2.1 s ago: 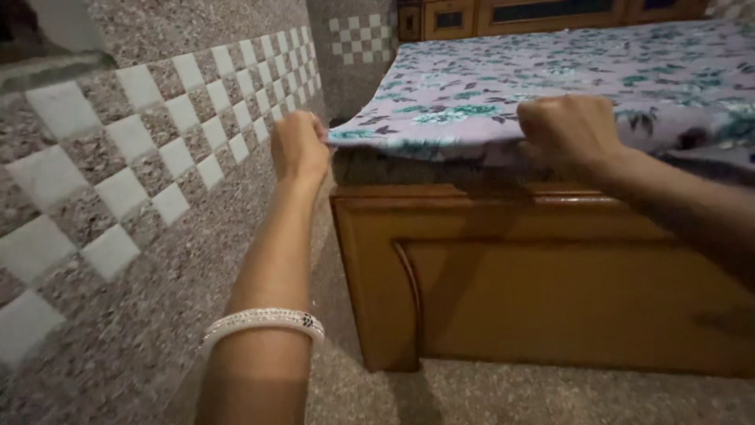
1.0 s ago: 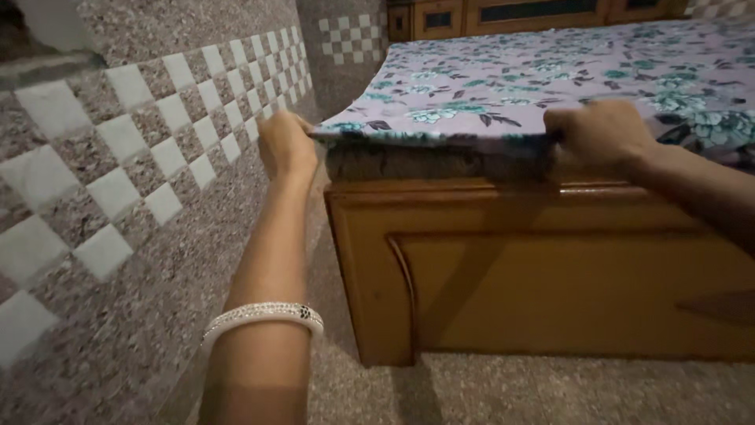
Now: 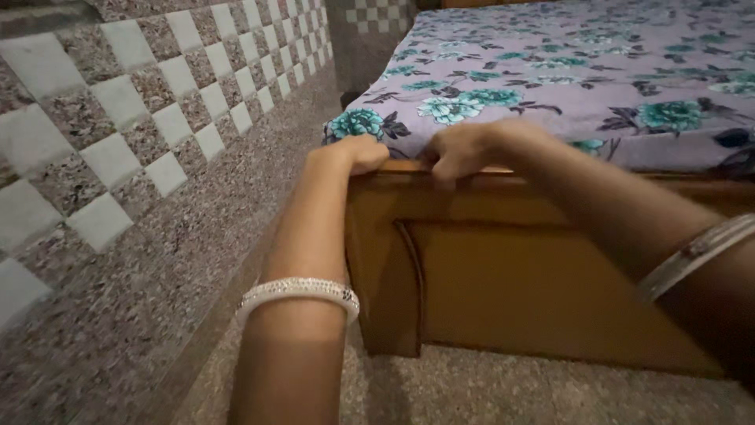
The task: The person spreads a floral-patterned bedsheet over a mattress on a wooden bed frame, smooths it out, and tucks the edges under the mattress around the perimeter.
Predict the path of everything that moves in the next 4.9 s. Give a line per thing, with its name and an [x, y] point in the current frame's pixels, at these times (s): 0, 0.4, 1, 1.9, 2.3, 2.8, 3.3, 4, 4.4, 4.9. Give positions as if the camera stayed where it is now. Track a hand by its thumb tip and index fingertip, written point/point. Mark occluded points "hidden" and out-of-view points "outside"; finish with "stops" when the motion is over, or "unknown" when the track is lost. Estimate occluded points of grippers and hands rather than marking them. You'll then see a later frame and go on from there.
lilac floral bedsheet: [572, 61] [558, 60] [563, 56] [570, 55] [566, 58] [564, 54] [557, 49] [555, 64] [553, 72] [559, 62]
left hand: [378, 154]/[371, 151] [374, 158]/[362, 150] [372, 149]/[381, 119] [359, 118]/[362, 121] [352, 126]/[362, 122] [353, 118]/[358, 125] [324, 92]/[351, 68] [398, 133]/[374, 144] [396, 139]/[365, 140] [379, 120]/[377, 111]
right hand: [447, 186]/[429, 172] [430, 198]/[423, 170] [468, 142]/[454, 139] [459, 111]/[469, 97] [473, 121]/[482, 115] [470, 113]/[461, 104] [479, 99]/[479, 106] [435, 129]/[468, 163] [412, 149]/[454, 167] [460, 103]/[465, 123]

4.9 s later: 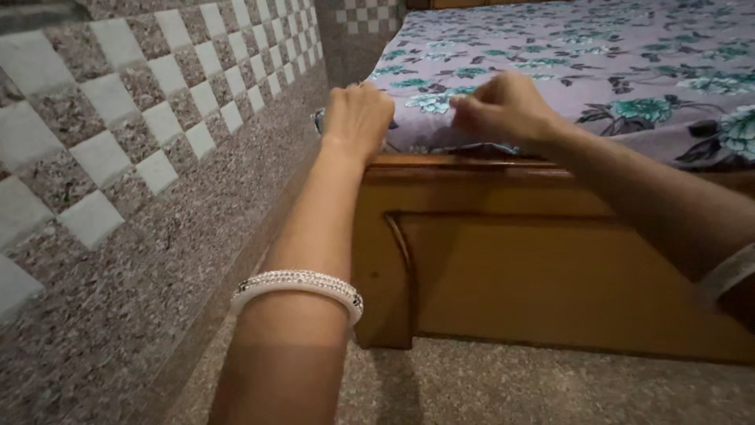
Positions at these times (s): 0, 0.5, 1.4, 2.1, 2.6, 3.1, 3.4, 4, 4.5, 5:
lilac floral bedsheet: [566, 61] [572, 62] [573, 69] [560, 70] [570, 84] [584, 72] [603, 65] [651, 60] [672, 53] [679, 57]
left hand: [375, 121]/[373, 111] [380, 148]/[386, 138] [381, 137]/[390, 133] [377, 155]/[374, 139] [382, 158]/[371, 153] [386, 169]/[348, 148] [383, 151]/[369, 147] [695, 161]/[702, 120] [711, 101]/[701, 96] [674, 166]/[692, 156]
right hand: [460, 104]/[466, 126] [433, 145]/[444, 142] [450, 152]/[437, 126] [447, 169]/[424, 135] [413, 208]/[442, 190] [456, 168]/[447, 160] [472, 203]/[450, 169] outside outside outside

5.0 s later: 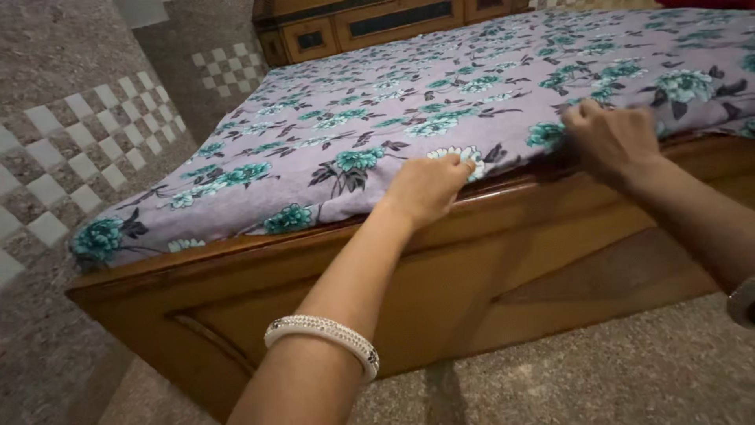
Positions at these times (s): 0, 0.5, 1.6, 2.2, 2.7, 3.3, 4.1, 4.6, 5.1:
lilac floral bedsheet: [442, 90] [423, 100] [401, 107] [397, 103] [386, 110] [355, 114] [332, 114] [365, 100] [424, 88]
left hand: [455, 182]/[465, 172] [440, 184]/[435, 172] [362, 222]/[341, 205] [220, 218]/[223, 207] [248, 242]/[245, 229] [156, 217]/[162, 206] [155, 209]/[147, 205] [202, 182]/[199, 175] [429, 174]/[429, 161]
right hand: [583, 137]/[581, 125] [547, 156]/[548, 145] [404, 228]/[406, 210] [321, 225]/[285, 207] [296, 267]/[306, 228] [263, 216]/[270, 203] [165, 203]/[165, 177] [205, 239]/[199, 212] [500, 163]/[480, 131]

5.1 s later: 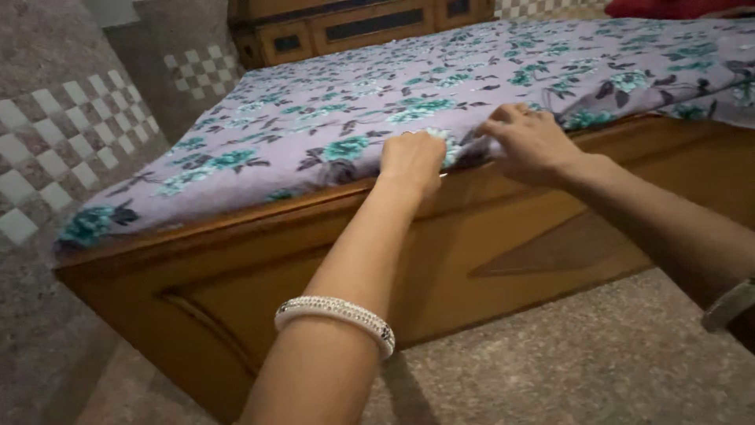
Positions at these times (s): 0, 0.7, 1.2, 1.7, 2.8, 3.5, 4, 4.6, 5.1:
lilac floral bedsheet: [425, 92] [424, 89] [402, 84] [416, 83] [434, 81] [433, 79] [434, 81] [512, 60] [516, 65]
left hand: [430, 174]/[429, 161] [469, 178]/[451, 157] [477, 146]/[475, 135] [488, 148]/[486, 133] [371, 175]/[361, 163] [375, 165]/[367, 165] [336, 203]/[324, 189] [363, 187]/[349, 192] [637, 99]/[623, 86]
right hand: [496, 162]/[477, 132] [473, 173]/[465, 153] [496, 165]/[490, 129] [510, 168]/[504, 149] [410, 196]/[403, 162] [411, 188]/[417, 158] [378, 221]/[375, 194] [512, 149]/[482, 131] [667, 104]/[655, 71]

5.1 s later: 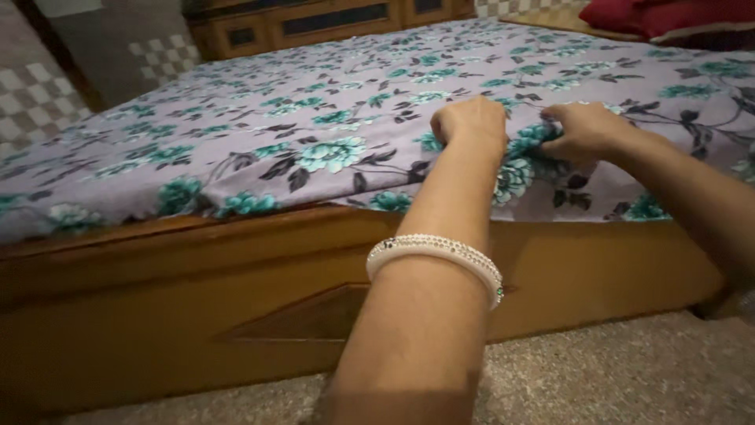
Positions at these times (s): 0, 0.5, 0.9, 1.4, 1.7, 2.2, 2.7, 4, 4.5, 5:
lilac floral bedsheet: [377, 97] [371, 104] [353, 107] [364, 110] [363, 112] [356, 114] [356, 107] [333, 107] [336, 99] [324, 97]
left hand: [494, 148]/[487, 131] [468, 73]/[467, 59] [493, 86]/[484, 72] [486, 143]/[487, 136] [480, 115]/[477, 111] [484, 129]/[476, 113] [474, 154]/[476, 145] [350, 163]/[327, 197] [354, 180]/[354, 181] [341, 176]/[346, 180]
right hand: [544, 152]/[544, 112] [533, 81]/[563, 53] [493, 131]/[520, 114] [511, 137]/[507, 116] [491, 161]/[515, 150] [509, 129]/[508, 124] [507, 162]/[510, 145] [392, 218]/[386, 191] [406, 209]/[395, 184] [356, 227]/[326, 183]

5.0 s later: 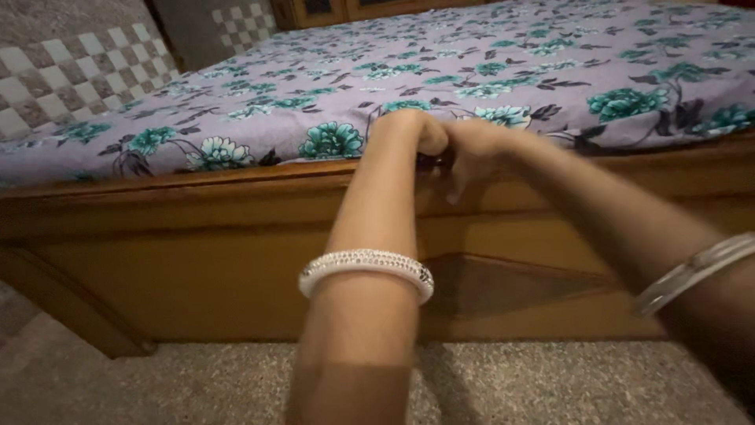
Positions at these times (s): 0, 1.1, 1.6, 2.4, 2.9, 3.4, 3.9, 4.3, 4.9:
lilac floral bedsheet: [431, 68] [429, 63] [425, 64] [423, 61] [425, 61] [425, 62] [435, 61] [419, 62] [420, 56]
left hand: [434, 151]/[435, 156] [399, 143]/[390, 139] [373, 183]/[366, 162] [353, 158]/[360, 152] [358, 133]/[372, 121] [370, 120]/[376, 107] [388, 154]/[383, 139] [388, 169]/[380, 157] [390, 175]/[378, 170]
right hand: [448, 200]/[421, 156] [446, 151]/[440, 146] [399, 201]/[398, 166] [389, 194]/[390, 161] [403, 140]/[388, 136] [408, 143]/[410, 132] [422, 142]/[416, 153] [426, 164]/[417, 165] [432, 154]/[410, 135]

